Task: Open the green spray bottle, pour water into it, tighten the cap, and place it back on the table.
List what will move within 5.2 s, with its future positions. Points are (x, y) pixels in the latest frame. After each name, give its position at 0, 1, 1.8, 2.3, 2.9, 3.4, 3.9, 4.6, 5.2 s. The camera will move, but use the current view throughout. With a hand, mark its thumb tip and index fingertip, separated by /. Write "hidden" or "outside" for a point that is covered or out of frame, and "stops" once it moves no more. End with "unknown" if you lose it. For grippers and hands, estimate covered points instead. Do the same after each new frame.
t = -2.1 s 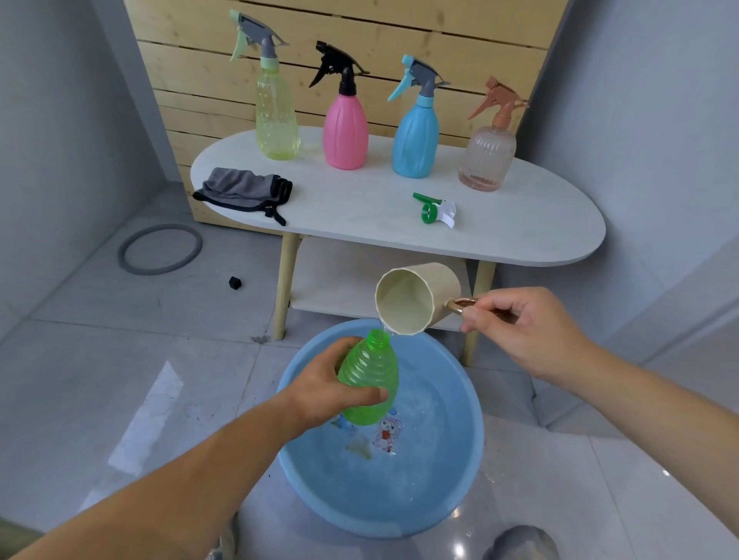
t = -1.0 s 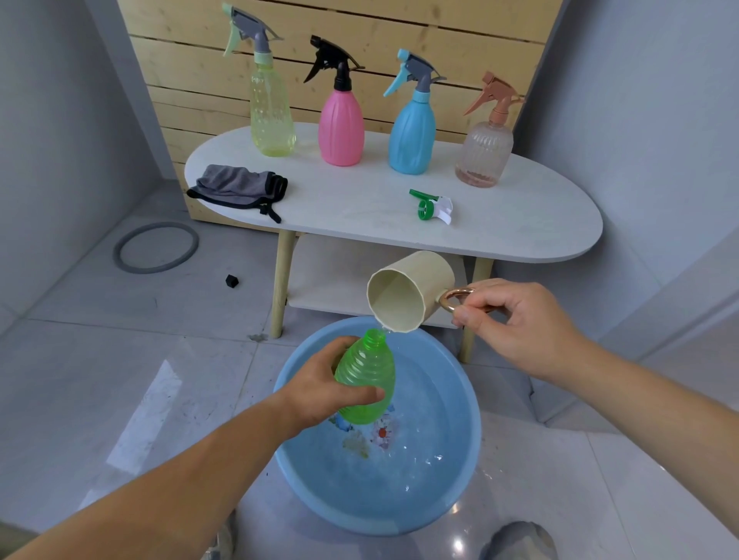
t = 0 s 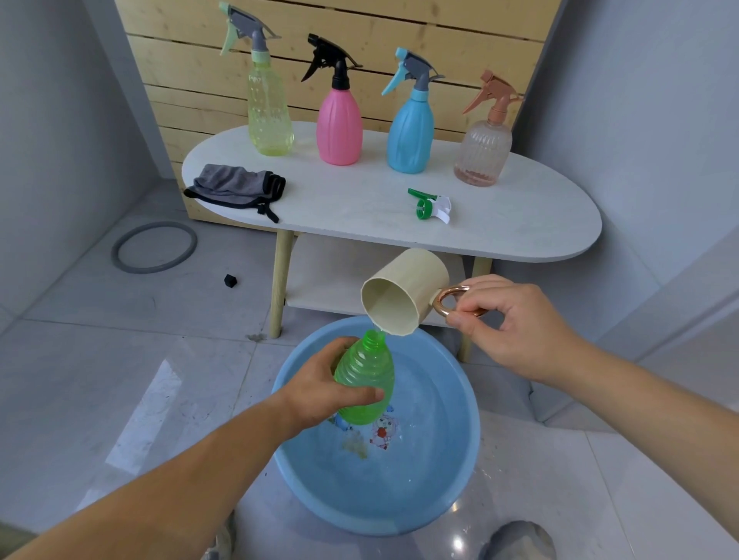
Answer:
green ribbed spray bottle: (364, 379) (364, 378) (365, 377) (388, 315) (446, 248) (463, 263) (434, 258) (377, 254) (383, 259)
white and green spray head: (433, 207) (433, 207) (433, 207) (433, 207) (433, 207) (433, 207) (433, 207) (445, 175) (525, 100)
cream mug with ring handle: (405, 291) (426, 302) (415, 294) (460, 251) (526, 204) (521, 208) (536, 189) stops
left hand: (383, 397)/(371, 350) (381, 397)/(369, 350) (384, 395)/(372, 347) (407, 333)/(393, 288) (458, 268)/(453, 228) (478, 281)/(471, 243) (450, 276)/(440, 239) (395, 266)/(383, 232) (405, 271)/(390, 233)
right hand: (451, 317)/(453, 326) (454, 320)/(460, 334) (452, 331)/(464, 334) (526, 227)/(517, 248) (577, 186)/(574, 196) (574, 185)/(564, 195) (462, 152)/(460, 163) (427, 179)/(433, 175) (504, 135)/(505, 114)

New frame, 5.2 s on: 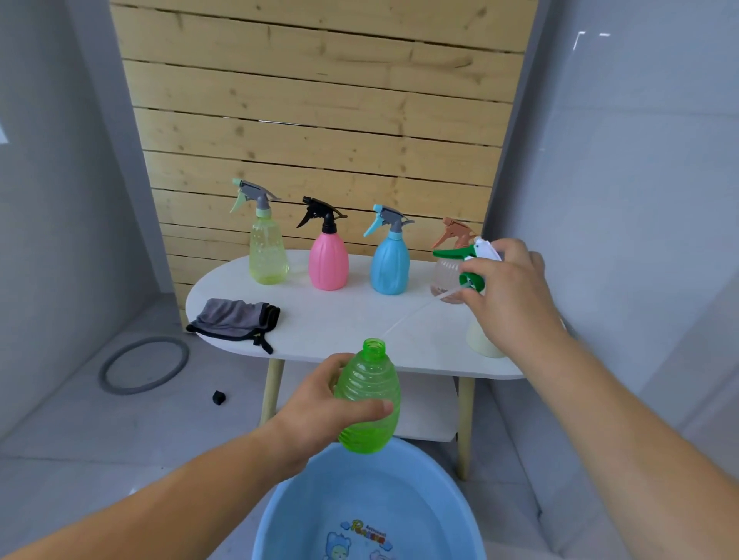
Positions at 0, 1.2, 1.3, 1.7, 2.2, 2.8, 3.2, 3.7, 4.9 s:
green ribbed spray bottle: (368, 398) (394, 402) (395, 404) (395, 403) (400, 401) (389, 374) (389, 314) stops
white and green spray head: (476, 256) (407, 310) (402, 311) (400, 316) (403, 308) (396, 296) (389, 254) stops
left hand: (388, 413)/(374, 370) (413, 417)/(401, 376) (414, 419)/(403, 377) (414, 416)/(408, 376) (413, 410)/(411, 371) (407, 385)/(396, 348) (408, 324)/(390, 295) (406, 325)/(389, 291) (398, 331)/(388, 290)
right hand: (462, 286)/(461, 269) (409, 340)/(398, 304) (411, 344)/(400, 284) (412, 342)/(390, 294) (416, 338)/(395, 282) (401, 324)/(389, 269) (384, 278)/(382, 234) (379, 276)/(378, 236) (375, 279)/(392, 236)

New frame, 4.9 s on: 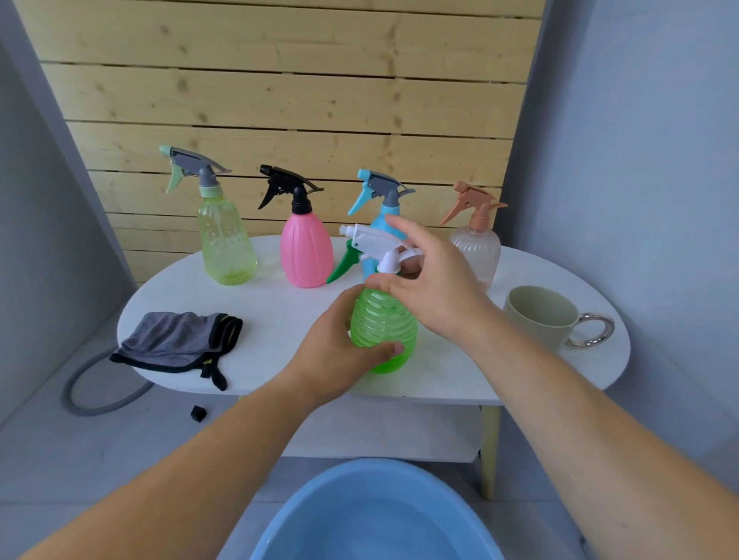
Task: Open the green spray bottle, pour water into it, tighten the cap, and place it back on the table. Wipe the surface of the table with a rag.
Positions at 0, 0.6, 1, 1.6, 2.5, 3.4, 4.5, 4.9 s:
green ribbed spray bottle: (383, 326) (466, 251) (576, 218) (552, 258) stops
white and green spray head: (375, 247) (472, 154) (582, 138) (553, 197) stops
gray rag with black trim: (179, 343) (179, 343) (179, 343) hidden hidden (200, 331) (332, 336) (426, 336)
left hand: (400, 350)/(384, 291) (482, 280)/(451, 224) (606, 237)/(572, 200) (560, 259)/(546, 248) (559, 246)/(523, 241) (237, 331)/(212, 312) (360, 357)/(348, 310) (463, 363)/(447, 314)
right hand: (363, 279)/(384, 213) (488, 204)/(471, 220) (607, 168)/(576, 202) (581, 218)/(555, 241) (580, 221)/(561, 228) (359, 317)/(359, 339) (407, 378)/(401, 355) (530, 281)/(513, 272)

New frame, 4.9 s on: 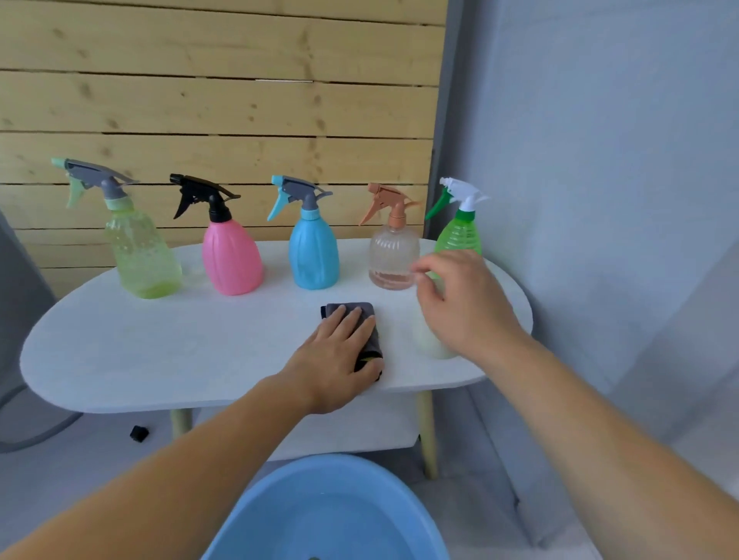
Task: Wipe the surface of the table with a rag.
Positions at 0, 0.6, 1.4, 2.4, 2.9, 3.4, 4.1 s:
cream mug with ring handle: (430, 333) (440, 316) (486, 253) (432, 317) (438, 320) stops
gray rag with black trim: (353, 333) (392, 333) (429, 324) (338, 339) (337, 341) (225, 346) (62, 375)
left hand: (380, 355)/(368, 310) (413, 363)/(389, 309) (450, 344)/(430, 314) (356, 363)/(336, 322) (357, 363)/(338, 323) (258, 364)/(243, 327) (88, 366)/(97, 346)
right hand: (425, 275)/(413, 268) (495, 303)/(488, 302) (542, 265)/(548, 288) (491, 305)/(474, 301) (499, 298)/(481, 283) (284, 304)/(276, 319) (117, 380)/(137, 347)

